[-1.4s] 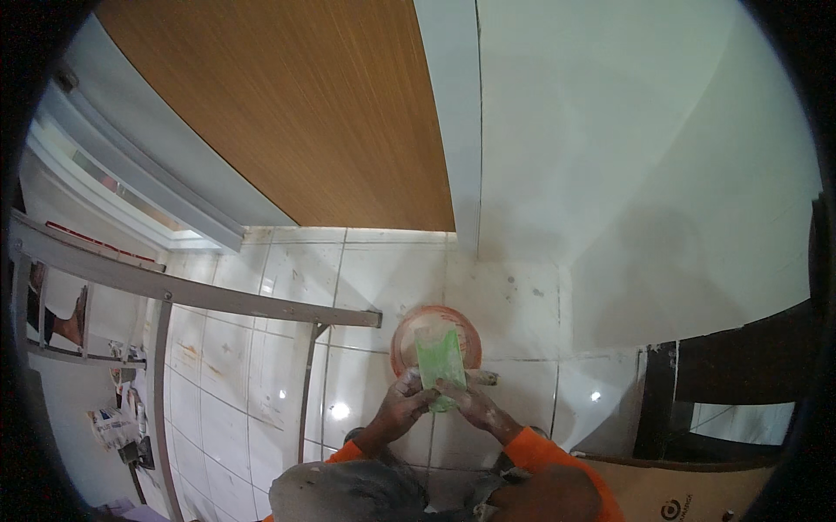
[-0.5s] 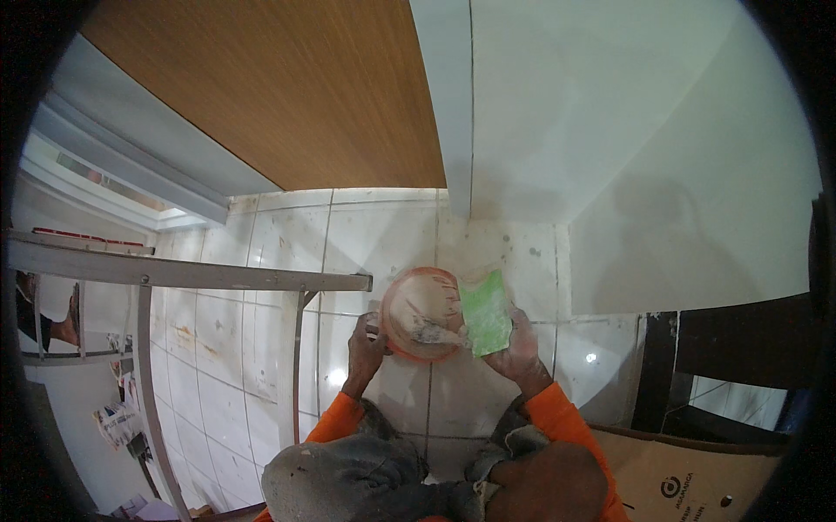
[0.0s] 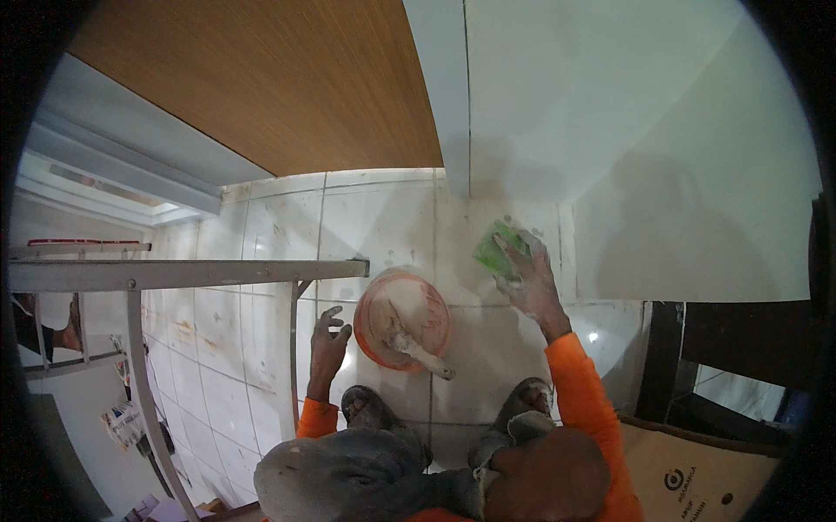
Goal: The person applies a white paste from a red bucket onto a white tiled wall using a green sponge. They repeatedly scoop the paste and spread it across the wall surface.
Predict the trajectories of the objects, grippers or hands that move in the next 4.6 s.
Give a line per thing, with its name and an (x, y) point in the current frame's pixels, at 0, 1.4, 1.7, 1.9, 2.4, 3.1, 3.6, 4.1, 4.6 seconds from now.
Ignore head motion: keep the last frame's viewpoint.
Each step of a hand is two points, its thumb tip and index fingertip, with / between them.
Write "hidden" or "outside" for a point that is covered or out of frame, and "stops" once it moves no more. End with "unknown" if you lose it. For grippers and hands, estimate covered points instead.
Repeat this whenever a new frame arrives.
green plastic spreader: (502, 249) (519, 194) (516, 171) (523, 180) (531, 165) (513, 129) (521, 107) (525, 84) (533, 53)
left hand: (346, 328)/(338, 311) (369, 404)/(360, 385) (369, 403)/(360, 384) (368, 403)/(357, 384) (368, 402)/(356, 383) (362, 383)/(343, 361) (363, 377)/(343, 355) stops
right hand: (497, 278)/(500, 237) (523, 216)/(503, 194) (527, 195)/(505, 175) (527, 205)/(510, 181) (537, 196)/(519, 163) (534, 163)/(500, 137) (544, 144)/(499, 115) (549, 130)/(507, 91) (555, 107)/(518, 58)

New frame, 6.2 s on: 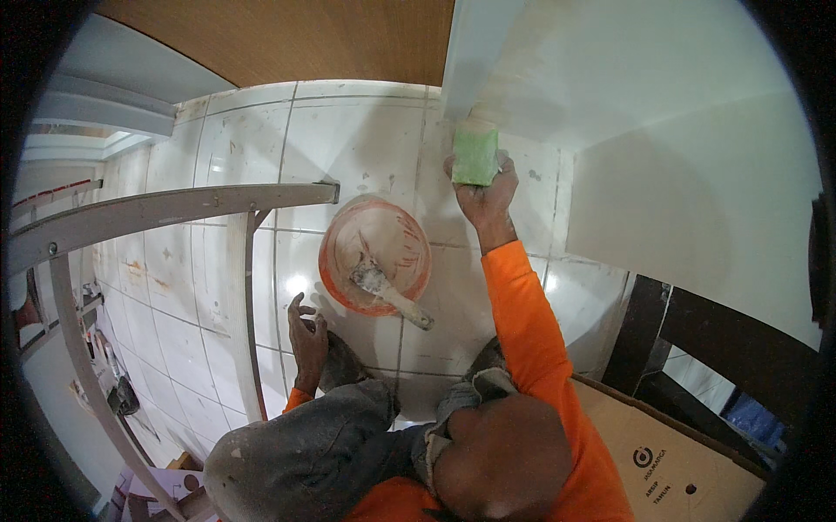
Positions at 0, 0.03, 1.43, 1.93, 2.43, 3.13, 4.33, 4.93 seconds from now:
green plastic spreader: (474, 155) (475, 152) (486, 163) (468, 147) (612, 107) (540, 91) (671, 7) hidden
left hand: (319, 318)/(301, 294) (318, 319)/(300, 295) (323, 320)/(302, 294) (324, 346)/(298, 325) (327, 342)/(300, 320) (335, 328)/(304, 307) (324, 282)/(283, 266) (318, 282)/(281, 269)
right hand: (499, 150)/(479, 132) (498, 148)/(480, 129) (524, 157)/(489, 134) (498, 138)/(471, 119) (642, 101)/(597, 47) (578, 71)/(531, 40) (688, 77)/outside (724, 51)/outside

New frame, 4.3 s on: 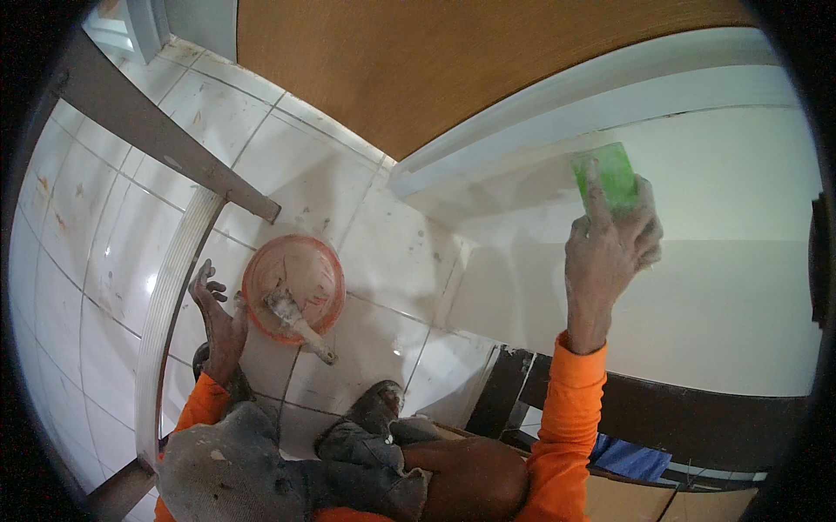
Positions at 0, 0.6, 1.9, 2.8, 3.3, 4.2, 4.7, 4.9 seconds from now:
green plastic spreader: (606, 180) (634, 166) (739, 198) (268, 271) (228, 303) (262, 319) (267, 328) (268, 320)
paste-covered putty knife: (299, 325) (299, 325) (299, 325) (299, 325) (298, 292) (362, 300) (356, 305) (358, 315)
left hand: (238, 294)/(205, 264) (226, 292)/(197, 265) (227, 299)/(208, 268) (266, 299)/(263, 279) (223, 330)/(221, 310) (244, 337)/(250, 312) (249, 351)/(255, 321) (245, 347)/(250, 316)
right hand: (594, 218)/(587, 163) (625, 210)/(620, 149) (708, 218)/(729, 170) (322, 341)/(325, 311) (313, 334)/(309, 304) (408, 312)/(387, 299) (386, 328)/(373, 311) (372, 333)/(360, 314)

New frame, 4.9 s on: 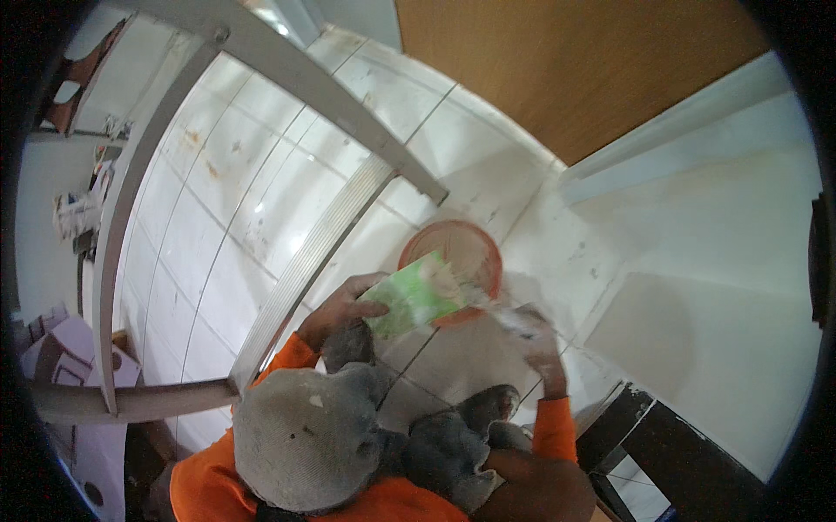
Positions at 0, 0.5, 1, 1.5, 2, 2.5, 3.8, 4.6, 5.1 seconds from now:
green plastic spreader: (410, 295) (569, 255) hidden hidden hidden hidden hidden hidden hidden
paste-covered putty knife: (500, 312) (482, 308) (461, 303) stops
left hand: (380, 314)/(394, 288) (518, 297)/(539, 255) (568, 245)/(572, 243) (518, 260)/(524, 251) (496, 260)/(504, 251) (486, 259)/(496, 250) (476, 267)/(483, 265) (487, 273)/(498, 269) (459, 262)/(467, 260)
right hand: (509, 333)/(503, 311) (557, 307)/(581, 238) unknown

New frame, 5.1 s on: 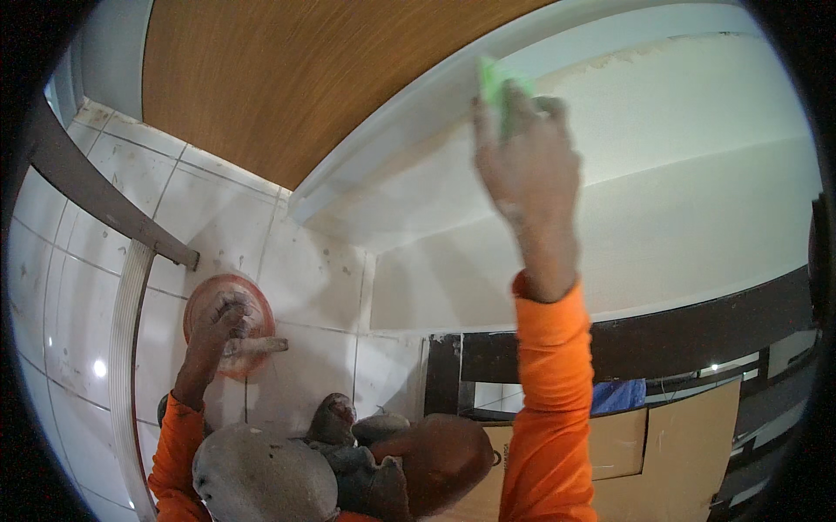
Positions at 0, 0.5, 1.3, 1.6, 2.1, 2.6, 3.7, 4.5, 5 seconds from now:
green plastic spreader: (500, 91) (676, 15) (379, 176) (576, 113) (665, 64) (568, 125) (577, 70) (629, 128) (698, 69)
left hand: (233, 311)/(239, 307) (225, 317)/(233, 310) (218, 321)/(226, 315) (218, 318)/(226, 314) (263, 309)/(269, 304) (235, 314)/(241, 310) (243, 315)/(250, 306) (243, 289)/(247, 281) (289, 288)/(295, 281)
right hand: (475, 105)/(511, 93) (676, 36)/(681, 39) (370, 188)/(398, 165) (566, 127)/(583, 114) (670, 75)/(676, 71) (567, 127)/(580, 120) (573, 82)/(587, 79) (655, 136)/(625, 115) (718, 68)/(708, 60)

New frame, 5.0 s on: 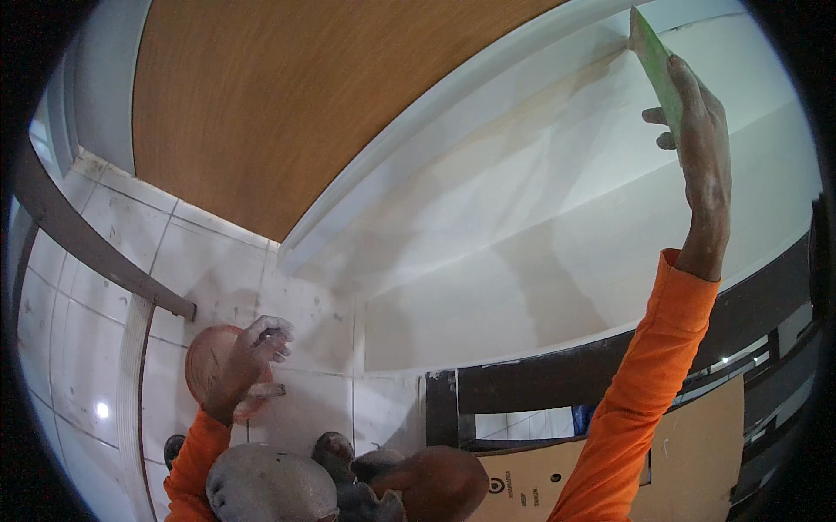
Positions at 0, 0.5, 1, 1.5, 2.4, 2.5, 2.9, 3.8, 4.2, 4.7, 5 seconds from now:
green plastic spreader: (657, 76) (525, 100) (362, 230) (349, 310) (266, 346) (265, 347) (297, 348) (677, 53) (620, 30) (506, 110) (687, 55)
red bucket: (227, 372) (227, 372) (227, 372) (227, 372) (221, 374) (223, 372) (229, 373) (221, 388) stops
left hand: (283, 338)/(289, 331) (248, 351)/(253, 345) (239, 357)/(243, 353) (258, 360)/(263, 352) (196, 395)/(183, 383) (196, 392)/(184, 380) (189, 386)/(187, 375) (249, 353)/(238, 318) (254, 346)/(248, 309) (244, 354)/(241, 315) (240, 349)/(236, 312)
right hand: (674, 70)/(667, 62) (530, 122)/(539, 104) (366, 242)/(378, 215) (372, 301)/(341, 290) (288, 366)/(262, 341) (288, 366)/(262, 343) (316, 370)/(296, 347) (677, 69)/(679, 64) (627, 40)/(627, 54) (514, 125)/(527, 113) (693, 26)/(696, 37)

